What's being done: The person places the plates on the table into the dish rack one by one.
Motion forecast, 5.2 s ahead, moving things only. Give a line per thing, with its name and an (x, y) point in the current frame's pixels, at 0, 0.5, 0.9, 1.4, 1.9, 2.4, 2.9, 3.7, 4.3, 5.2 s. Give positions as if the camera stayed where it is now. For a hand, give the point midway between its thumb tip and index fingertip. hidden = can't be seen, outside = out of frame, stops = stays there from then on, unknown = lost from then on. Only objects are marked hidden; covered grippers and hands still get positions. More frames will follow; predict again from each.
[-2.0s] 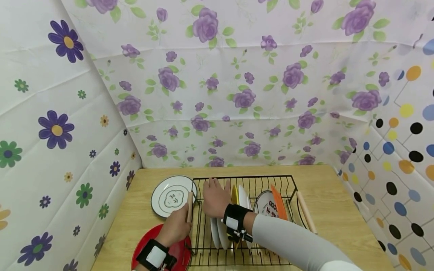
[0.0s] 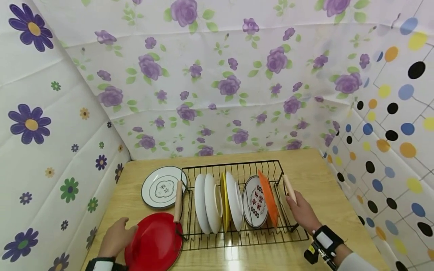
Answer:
red plate: (154, 242) (154, 244) (149, 242) (139, 233) (130, 223) (154, 201) (198, 187) (236, 176) (287, 168) (276, 194)
left hand: (133, 222) (132, 244) (126, 241) unknown
right hand: (283, 192) (283, 193) (282, 193) (282, 193) (282, 194) (282, 193) (286, 187) (254, 156) (294, 147) (268, 172)

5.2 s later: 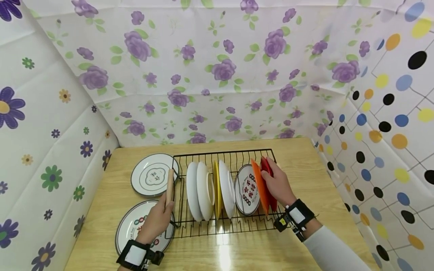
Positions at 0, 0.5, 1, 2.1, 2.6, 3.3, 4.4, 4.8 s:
large white plate with red characters: (144, 230) (144, 230) (146, 231) (132, 220) (136, 197) (201, 174) (244, 164) (235, 179)
left hand: (171, 195) (170, 194) (128, 211) (108, 225) (112, 198) (175, 167) (155, 182) (166, 189)
right hand: (261, 161) (280, 172) (275, 177) (274, 181) (274, 182) (283, 163) (250, 146) (234, 161)

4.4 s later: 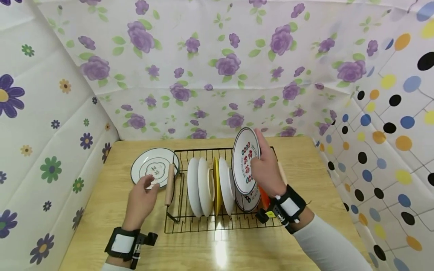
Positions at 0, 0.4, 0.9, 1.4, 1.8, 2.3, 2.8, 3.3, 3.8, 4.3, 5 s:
large white plate with red characters: (246, 161) (235, 175) (236, 186) (235, 181) stops
white plate with black cloud emblem: (155, 169) (155, 169) (155, 169) (155, 169) (155, 169) (154, 167) (154, 168) (143, 160) (162, 141) (214, 145) (215, 142)
left hand: (156, 176) (167, 184) (168, 183) (167, 184) (158, 179) (155, 182) (154, 182) (143, 175) (154, 159) (197, 161) (177, 168)
right hand: (253, 143) (236, 157) (227, 159) (271, 151) (279, 178) (277, 181) (277, 180) (276, 179) (277, 179) (282, 147) (234, 131)

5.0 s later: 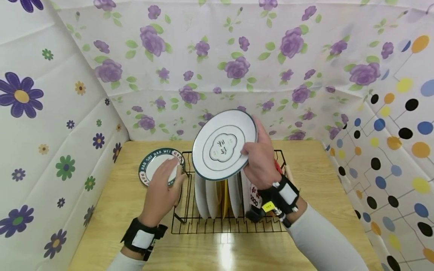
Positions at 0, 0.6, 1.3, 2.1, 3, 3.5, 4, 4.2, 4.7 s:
white plate with black cloud emblem: (224, 145) (187, 174) (194, 194) (191, 191) stops
teal-rimmed plate with lettering: (160, 166) (160, 166) (160, 166) (160, 166) (164, 167) (150, 154) (179, 150) (193, 152) (203, 154)
left hand: (185, 169) (176, 185) (176, 185) (172, 183) (151, 181) (136, 170) (156, 159) (167, 158) (179, 158)
right hand: (243, 134) (187, 145) (188, 166) (302, 172) (285, 185) (284, 185) (284, 185) (289, 180) (234, 129)

